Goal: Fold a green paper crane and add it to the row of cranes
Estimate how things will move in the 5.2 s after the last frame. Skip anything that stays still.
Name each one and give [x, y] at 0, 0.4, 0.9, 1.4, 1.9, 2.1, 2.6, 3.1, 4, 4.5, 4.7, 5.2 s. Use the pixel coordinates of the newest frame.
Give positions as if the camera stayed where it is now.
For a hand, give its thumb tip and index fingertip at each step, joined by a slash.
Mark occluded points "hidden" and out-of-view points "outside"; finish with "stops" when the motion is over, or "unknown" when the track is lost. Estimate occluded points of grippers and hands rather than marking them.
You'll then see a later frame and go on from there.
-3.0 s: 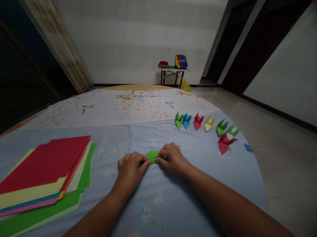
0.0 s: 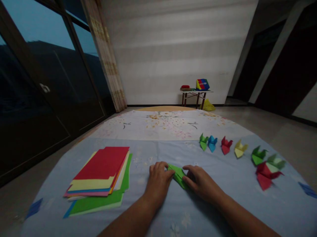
left hand: [174, 176]/[177, 173] [176, 179]/[182, 173] [180, 185]/[182, 174] [172, 181]/[182, 173] [180, 185]/[183, 175] [181, 183]/[184, 176] [181, 179]/[181, 182] [180, 179]/[182, 181] [179, 177]/[180, 178] [179, 177]/[183, 173] [178, 178]/[184, 174] [175, 178]/[181, 172]
right hand: [184, 178]/[181, 170] [191, 177]/[183, 173] [185, 185]/[182, 177] [186, 183]/[183, 178] [186, 183]/[183, 179] [186, 182]/[184, 179] [185, 179]/[184, 178] [186, 179]/[185, 178] [185, 177]/[186, 177] [186, 176]/[186, 175] [186, 176]/[186, 175] [193, 173]/[192, 164]

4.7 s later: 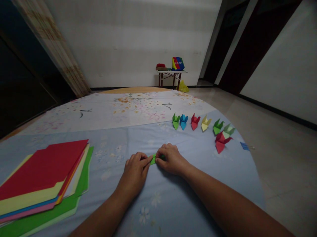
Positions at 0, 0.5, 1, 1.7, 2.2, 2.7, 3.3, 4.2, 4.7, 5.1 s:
partly folded green paper crane: [153, 159] [155, 159] [155, 159] [154, 159] [151, 160] [153, 159] [154, 159] [147, 150] [149, 154] [149, 156]
left hand: [149, 164]/[155, 158] [146, 165]/[152, 157] [145, 165]/[151, 157] [143, 166]/[151, 158] [143, 166]/[151, 159] [148, 163]/[151, 158] [146, 163]/[151, 157] [146, 154]/[143, 152] [150, 156]/[149, 155] [151, 158]/[152, 157]
right hand: [157, 160]/[157, 159] [164, 155]/[163, 147] [157, 161]/[161, 142] [159, 159]/[162, 140] [153, 161]/[153, 149] [155, 161]/[154, 148] [159, 160]/[157, 153] [155, 152]/[157, 152] [153, 153]/[156, 156] [154, 155]/[156, 156]

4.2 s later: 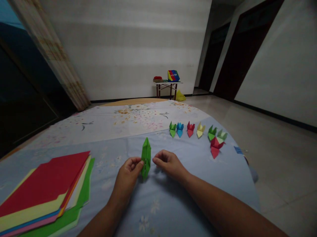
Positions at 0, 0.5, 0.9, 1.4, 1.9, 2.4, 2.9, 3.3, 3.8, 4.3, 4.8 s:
partly folded green paper crane: [146, 158] [148, 162] [148, 164] [145, 159] [138, 157] [133, 156] [127, 150] [126, 157] [133, 149] [135, 149] [135, 149]
left hand: [145, 161]/[143, 160] [148, 163]/[148, 163] [150, 165]/[151, 165] [146, 161]/[147, 160] [141, 159]/[142, 158] [138, 157]/[138, 156] [133, 152]/[132, 150] [133, 158]/[131, 156] [140, 150]/[138, 149] [142, 151]/[140, 149] [142, 151]/[140, 150]
right hand: [153, 159]/[155, 160] [152, 161]/[155, 163] [152, 162]/[155, 164] [147, 159]/[150, 159] [142, 165]/[147, 170] [141, 170]/[144, 177] [143, 167]/[144, 163] [140, 176]/[139, 170] [142, 169]/[144, 163] [144, 163]/[146, 165] [144, 161]/[145, 165]

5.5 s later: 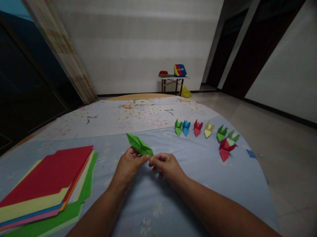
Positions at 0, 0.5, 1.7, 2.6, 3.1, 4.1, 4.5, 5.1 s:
partly folded green paper crane: [140, 145] [141, 147] [143, 150] [158, 171] [155, 172] [152, 174] [154, 176] [155, 176]
left hand: [151, 155]/[145, 147] [149, 156]/[145, 147] [145, 147]/[148, 148] [161, 160]/[165, 166] [159, 157]/[161, 166] [157, 158]/[160, 164] stops
right hand: [149, 159]/[150, 163] [150, 160]/[150, 167] [150, 160]/[152, 160] [155, 152]/[156, 158] [156, 151]/[156, 156] [156, 149]/[155, 155] [154, 153]/[156, 160] [156, 151]/[156, 159]

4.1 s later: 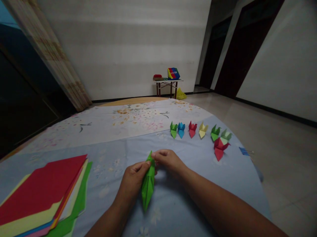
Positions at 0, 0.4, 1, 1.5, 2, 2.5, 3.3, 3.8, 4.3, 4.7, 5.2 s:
partly folded green paper crane: [148, 180] [150, 182] [151, 182] [149, 182] [148, 181] [149, 181] [150, 182] [149, 183] [150, 181] [147, 167] [147, 162]
left hand: [153, 162]/[156, 169] [155, 164]/[157, 170] [154, 162]/[156, 168] [153, 161]/[155, 167] [151, 161]/[154, 164] [152, 161]/[155, 164] [155, 164]/[156, 167] [154, 164]/[156, 169] [151, 160]/[157, 166] [150, 162]/[154, 166] [149, 160]/[153, 162]
right hand: [151, 154]/[151, 159] [149, 158]/[152, 165] [150, 156]/[152, 164] [158, 145]/[153, 155] [152, 158]/[151, 162] [152, 157]/[152, 162] [151, 158]/[153, 161] [155, 149]/[154, 157] [152, 154]/[152, 158] [155, 149]/[155, 151] [148, 159]/[153, 161]

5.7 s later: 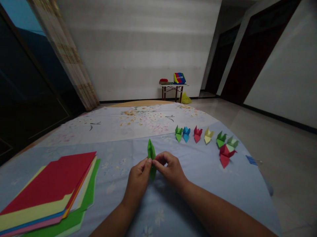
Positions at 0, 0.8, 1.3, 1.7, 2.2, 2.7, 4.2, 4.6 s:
left hand: [154, 160]/[158, 161] [154, 160]/[152, 153] [154, 160]/[153, 159] [157, 162]/[154, 159] [156, 163]/[153, 160] [153, 161]/[153, 159] [155, 162]/[153, 152] [154, 161]/[153, 159]
right hand: [154, 162]/[155, 163] [157, 158]/[158, 159] [154, 161]/[155, 159] [156, 159]/[156, 158] [156, 157]/[155, 158] [158, 156]/[158, 159] [156, 163]/[156, 161] [155, 162]/[156, 160]

